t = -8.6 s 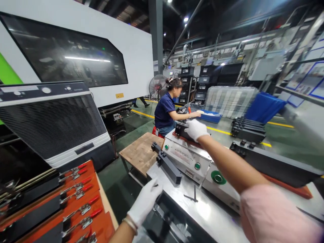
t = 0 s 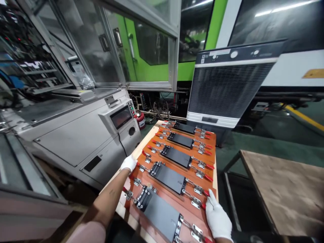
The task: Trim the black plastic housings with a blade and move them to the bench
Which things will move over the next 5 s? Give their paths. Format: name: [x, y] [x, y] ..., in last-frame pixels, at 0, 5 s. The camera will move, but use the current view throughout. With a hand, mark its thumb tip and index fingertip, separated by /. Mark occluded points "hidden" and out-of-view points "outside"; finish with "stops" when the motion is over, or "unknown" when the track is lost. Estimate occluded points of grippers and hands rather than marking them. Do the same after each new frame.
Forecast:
black plastic housing: [159, 214] outside
left hand: [137, 159]/[135, 154] outside
right hand: [209, 198]/[209, 190] outside

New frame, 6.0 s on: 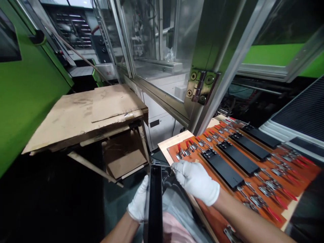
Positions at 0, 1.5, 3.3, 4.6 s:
black plastic housing: [154, 202] [158, 184] [153, 164] [156, 166]
thin trimming blade: [166, 166] [171, 207] [169, 179] [183, 178]
left hand: [150, 174]/[158, 185] [151, 159]/[158, 165] [143, 148]/[151, 152] [151, 149]/[160, 154]
right hand: [177, 169]/[174, 171] [180, 202]/[176, 209] [177, 189]/[172, 194] [187, 183]/[179, 183]

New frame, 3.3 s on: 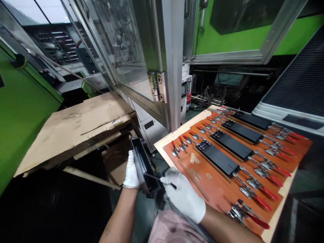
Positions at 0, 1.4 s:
thin trimming blade: [159, 179] [171, 175]
left hand: [134, 152]/[141, 155] [141, 152]/[151, 155]
right hand: [167, 187]/[162, 193] [175, 179]/[167, 181]

